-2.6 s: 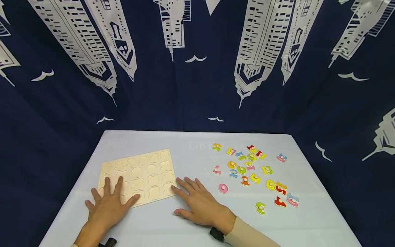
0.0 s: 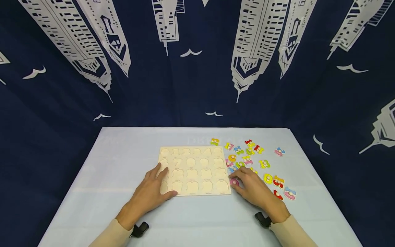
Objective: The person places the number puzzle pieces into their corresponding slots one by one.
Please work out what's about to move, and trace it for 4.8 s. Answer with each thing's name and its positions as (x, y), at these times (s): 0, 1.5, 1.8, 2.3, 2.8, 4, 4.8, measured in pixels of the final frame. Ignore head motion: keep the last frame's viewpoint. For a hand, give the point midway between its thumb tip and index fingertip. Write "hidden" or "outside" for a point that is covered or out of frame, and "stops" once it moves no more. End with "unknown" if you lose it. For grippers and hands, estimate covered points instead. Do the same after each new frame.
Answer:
pink number 0 piece: (235, 183) (171, 157) (164, 154) stops
right hand: (235, 182) (175, 156) (167, 155) (167, 153) (174, 153) (238, 172) (244, 175)

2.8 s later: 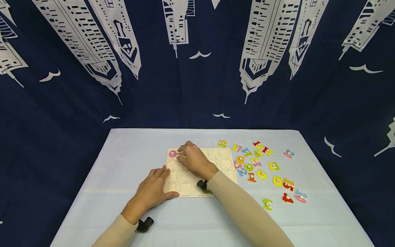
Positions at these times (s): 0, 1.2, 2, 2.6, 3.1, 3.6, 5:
orange number 1 piece: (251, 177) (251, 177) (250, 177) (247, 172) (227, 164) (201, 159) (183, 154)
right hand: (182, 154) (247, 174) (252, 177) (249, 170) (230, 162) (204, 156) (186, 154)

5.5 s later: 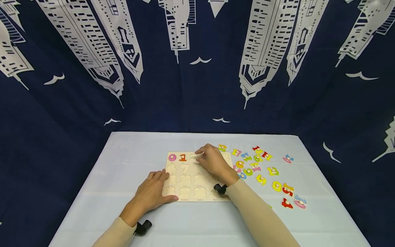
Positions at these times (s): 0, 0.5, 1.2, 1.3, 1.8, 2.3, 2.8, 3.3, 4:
blue number 2 piece: (242, 176) (242, 176) (242, 177) (242, 177) (241, 176) (227, 169) (206, 159) (194, 157) (193, 157)
right hand: (200, 157) (230, 168) (247, 179) (248, 179) (247, 177) (234, 168) (211, 158) (199, 155) (198, 157)

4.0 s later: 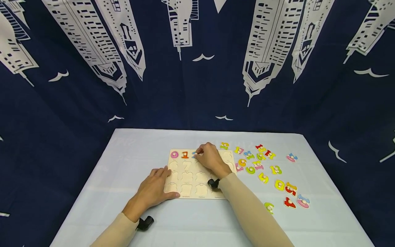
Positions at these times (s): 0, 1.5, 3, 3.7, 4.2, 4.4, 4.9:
green number 3 piece: (269, 208) (269, 208) (255, 189) (230, 173) (214, 162) (209, 158) (205, 156)
right hand: (200, 155) (258, 197) (258, 189) (233, 172) (218, 159) (213, 156) (209, 154)

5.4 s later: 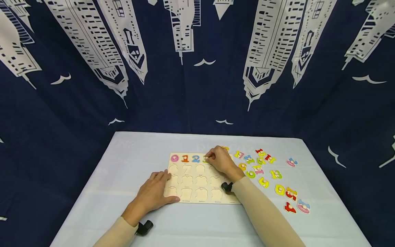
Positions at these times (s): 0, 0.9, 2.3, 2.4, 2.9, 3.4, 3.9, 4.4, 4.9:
red number 4 piece: (290, 208) (290, 208) (290, 208) (290, 208) (288, 205) (283, 202) (276, 195) (256, 180) (238, 169)
right hand: (210, 159) (235, 168) (286, 203) (286, 203) (291, 206) (287, 202) (277, 194) (260, 180) (242, 169)

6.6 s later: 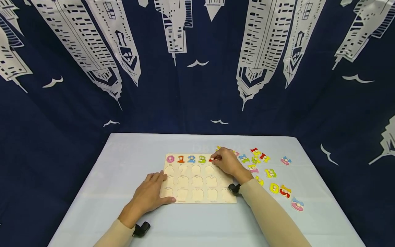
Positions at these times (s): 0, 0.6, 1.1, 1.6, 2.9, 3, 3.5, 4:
yellow number 5 piece: (260, 182) (260, 182) (260, 182) (257, 181) (251, 173) (248, 170) (232, 161) (222, 159)
right hand: (216, 160) (237, 162) (257, 173) (261, 182) (256, 172) (253, 169) (235, 160) (226, 159)

